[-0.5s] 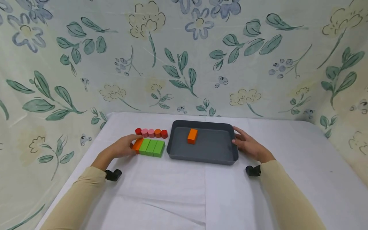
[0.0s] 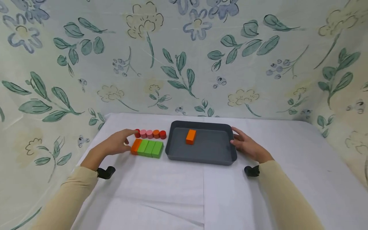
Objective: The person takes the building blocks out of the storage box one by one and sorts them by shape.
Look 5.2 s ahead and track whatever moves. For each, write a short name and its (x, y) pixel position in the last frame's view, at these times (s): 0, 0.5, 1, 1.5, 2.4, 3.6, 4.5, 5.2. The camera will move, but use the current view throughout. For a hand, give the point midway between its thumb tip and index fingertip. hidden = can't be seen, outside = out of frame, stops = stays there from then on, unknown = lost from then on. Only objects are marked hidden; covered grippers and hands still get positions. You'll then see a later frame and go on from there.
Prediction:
orange rectangular block: (191, 136) (191, 136) (191, 136) (191, 136) (191, 136) (193, 135) (189, 134) (172, 139)
left hand: (138, 141) (152, 134) (181, 128) (184, 124) (194, 134) (196, 136) (194, 135) (177, 141)

